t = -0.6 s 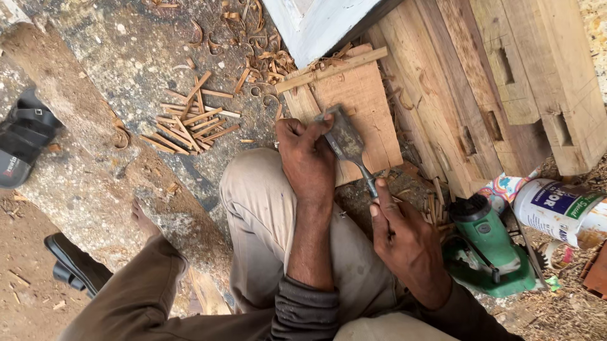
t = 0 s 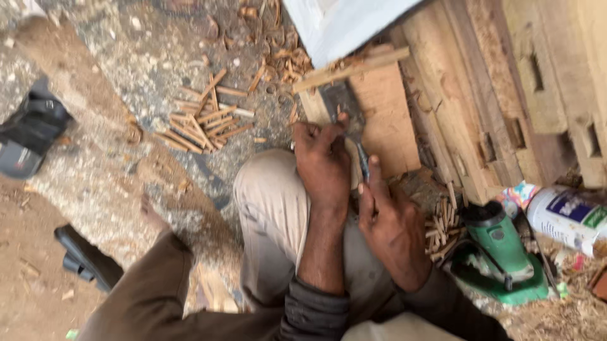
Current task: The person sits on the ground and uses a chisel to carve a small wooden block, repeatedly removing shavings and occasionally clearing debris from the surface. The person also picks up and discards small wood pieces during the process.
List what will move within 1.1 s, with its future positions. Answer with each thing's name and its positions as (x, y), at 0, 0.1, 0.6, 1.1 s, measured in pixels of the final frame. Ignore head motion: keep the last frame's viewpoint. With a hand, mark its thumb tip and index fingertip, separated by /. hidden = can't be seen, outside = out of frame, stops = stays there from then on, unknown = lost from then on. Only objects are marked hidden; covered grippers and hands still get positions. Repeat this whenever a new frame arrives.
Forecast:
wide chisel with wooden handle: (359, 151) (359, 158) (398, 172) (414, 201)
small thin wooden peg: hidden hidden (317, 137) (215, 181)
left hand: (336, 144)/(341, 127) (335, 144)/(333, 122) (310, 152)/(305, 143) (217, 180)/(203, 170)
right hand: (366, 191)/(377, 159) (365, 198)/(376, 167) (393, 208)/(410, 174) (455, 217)/(479, 173)

